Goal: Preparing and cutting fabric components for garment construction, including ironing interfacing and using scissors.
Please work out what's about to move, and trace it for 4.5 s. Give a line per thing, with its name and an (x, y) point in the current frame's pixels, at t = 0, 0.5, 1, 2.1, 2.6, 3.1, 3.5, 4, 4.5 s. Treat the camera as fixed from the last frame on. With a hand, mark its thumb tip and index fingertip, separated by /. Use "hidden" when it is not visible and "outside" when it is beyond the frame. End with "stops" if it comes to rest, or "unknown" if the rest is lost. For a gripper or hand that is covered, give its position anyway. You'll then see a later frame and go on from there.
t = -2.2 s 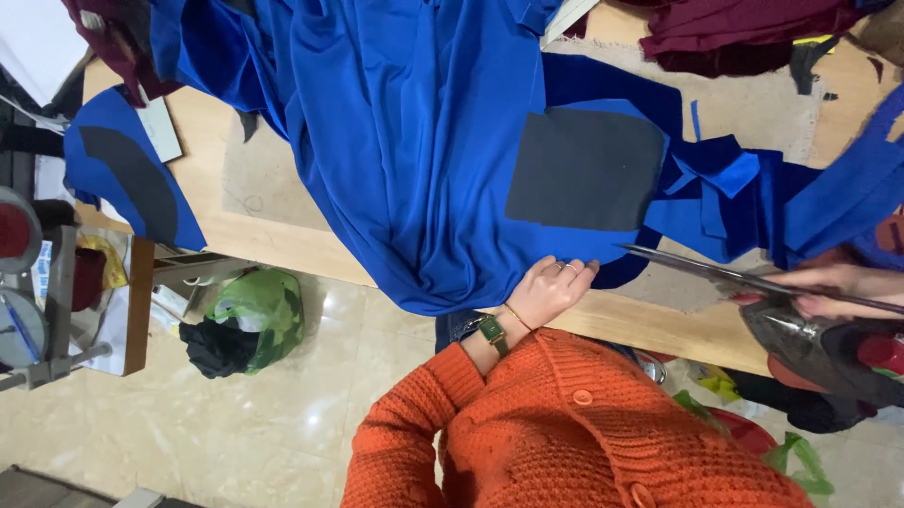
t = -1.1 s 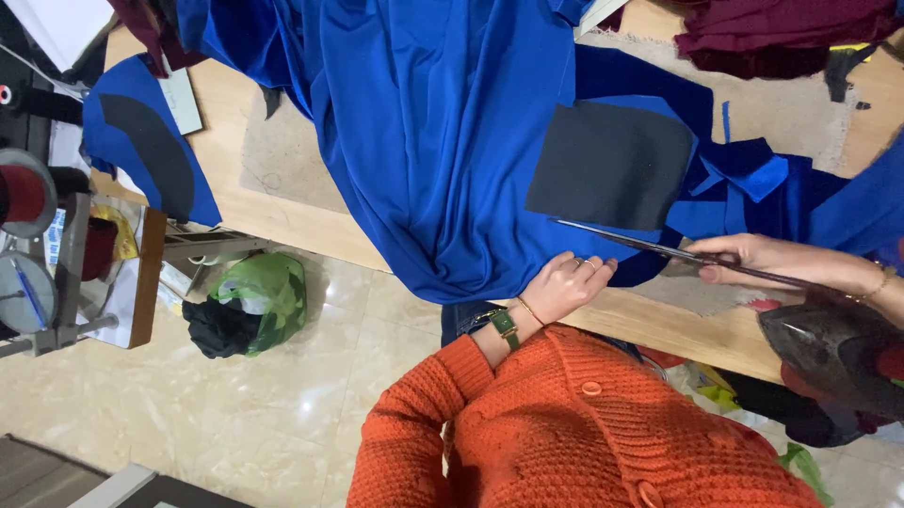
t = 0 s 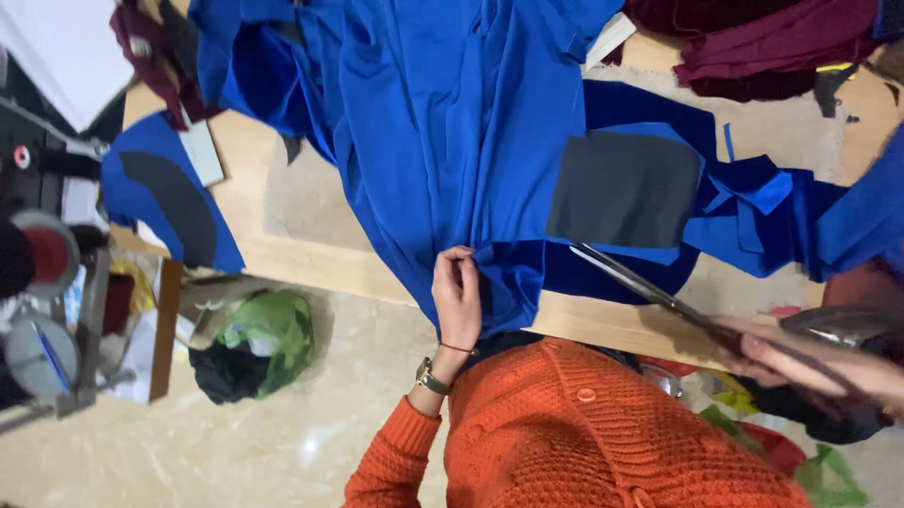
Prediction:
large tailor's scissors: (685, 312) (576, 359) (529, 311) (535, 232) (622, 264) (715, 172) (708, 141) (740, 125) (757, 127)
large blue velvet fabric: (445, 134) (438, 110) (443, 107) (438, 108) (442, 101) (435, 105) (434, 110) (427, 96) (390, 38)
left hand: (464, 259)/(468, 257) (521, 273)/(515, 234) (513, 258)/(514, 242) (507, 257)/(513, 237) (512, 251)/(513, 231) (516, 239)/(511, 210) (519, 237)/(515, 208) (471, 176)/(468, 182) (457, 41)/(446, 25)
right hand: (810, 319)/(776, 297) (613, 372)/(605, 356) (527, 324)/(515, 315) (535, 237)/(521, 265) (622, 294)/(625, 265) (721, 193)/(698, 163) (716, 159)/(691, 140) (753, 165)/(757, 123) (765, 165)/(776, 116)

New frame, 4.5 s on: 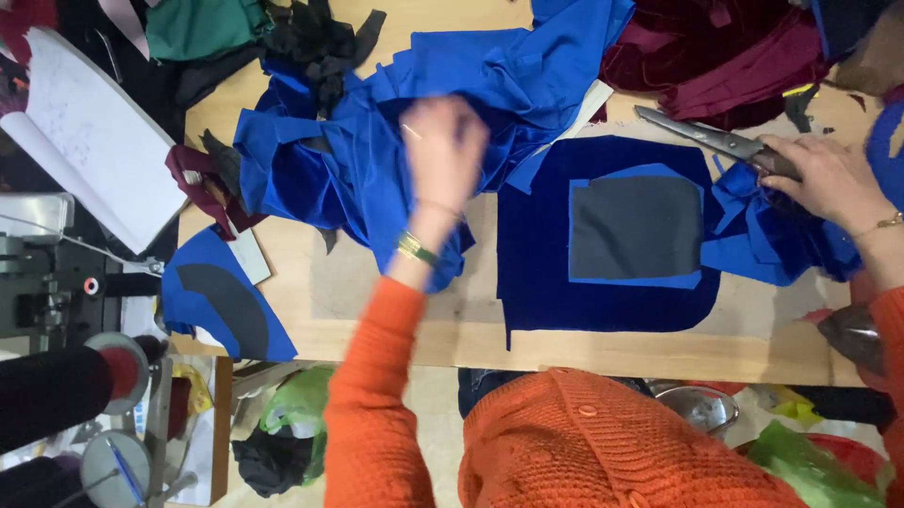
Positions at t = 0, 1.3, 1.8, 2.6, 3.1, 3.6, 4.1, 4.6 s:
blue pocket piece with square black interfacing: (634, 227) outside outside (602, 270) (588, 250) (604, 240) (603, 228) (603, 228)
left hand: (474, 131)/(463, 120) outside outside (618, 217)/(629, 201) (653, 197)/(656, 185) (657, 201)/(668, 167) (601, 252)/(587, 203) (361, 241)/(331, 223)
right hand: (766, 181)/(764, 138) outside outside (618, 330)/(621, 326) (652, 279)/(653, 279) (677, 278)/(686, 273) (599, 249)/(618, 204) (634, 250)/(670, 209)

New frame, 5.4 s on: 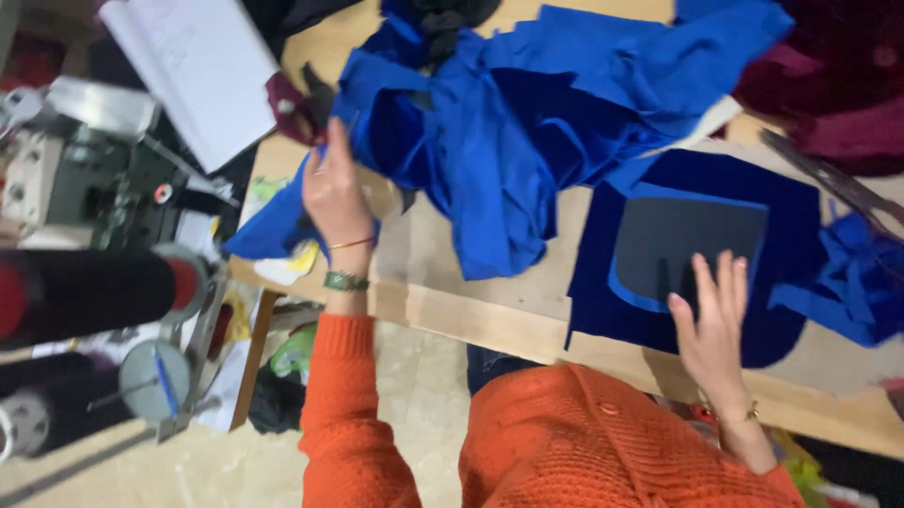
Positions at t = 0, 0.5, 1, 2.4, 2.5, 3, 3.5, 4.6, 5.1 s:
blue piece with curved black interfacing: (280, 226) (319, 222) stops
white pocket template card: (519, 236) (692, 268) (696, 261) (684, 249) stops
left hand: (333, 161)/(334, 123) (696, 351)/(724, 335) (708, 347)/(719, 316) (679, 295)/(702, 263) (679, 294)/(702, 263) (689, 310)/(702, 264) (699, 317)/(700, 262) (655, 290)/(652, 265) (369, 338)/(367, 327)
right hand: (678, 300)/(698, 260) (725, 317)/(696, 277) (735, 271)/(747, 260) (760, 273)/(760, 265) (760, 274)/(760, 265) (733, 272)/(740, 256) (717, 275)/(738, 248) (677, 274)/(687, 245) (576, 272)/(572, 247)

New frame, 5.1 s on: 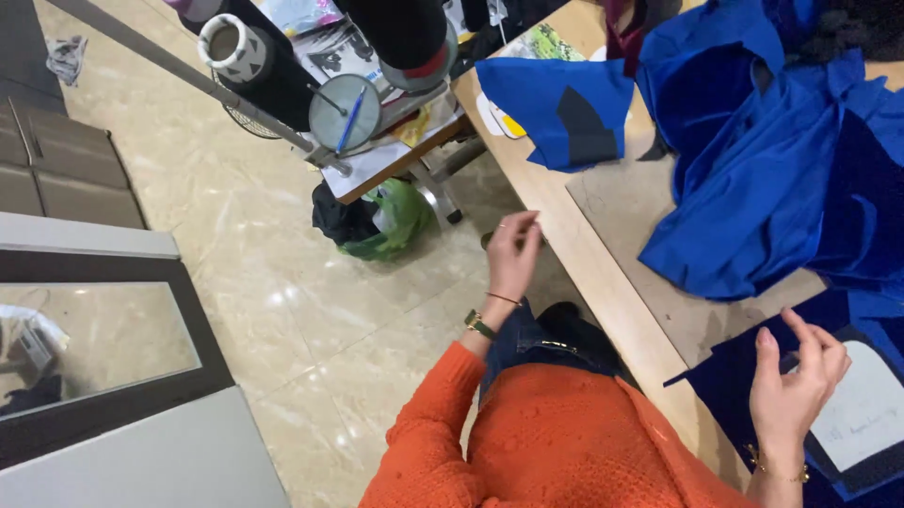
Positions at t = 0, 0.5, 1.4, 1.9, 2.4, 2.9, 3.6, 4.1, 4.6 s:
white tailor's chalk: hidden hidden (591, 20) (712, 125) (863, 472) outside outside outside (883, 344)
left hand: (536, 226)/(541, 216) (596, 63)/(597, 56) (598, 18)/(583, 11) (699, 121)/(690, 106) (872, 445)/(881, 433) (855, 434)/outside (849, 434)/(896, 409) (846, 434)/outside (845, 433)/(893, 409)
right hand: (768, 333)/(788, 311) (776, 337)/(797, 318) (777, 344)/(794, 327) (798, 376)/(814, 356) (871, 478)/(861, 478) outside outside outside (893, 344)/(889, 341)

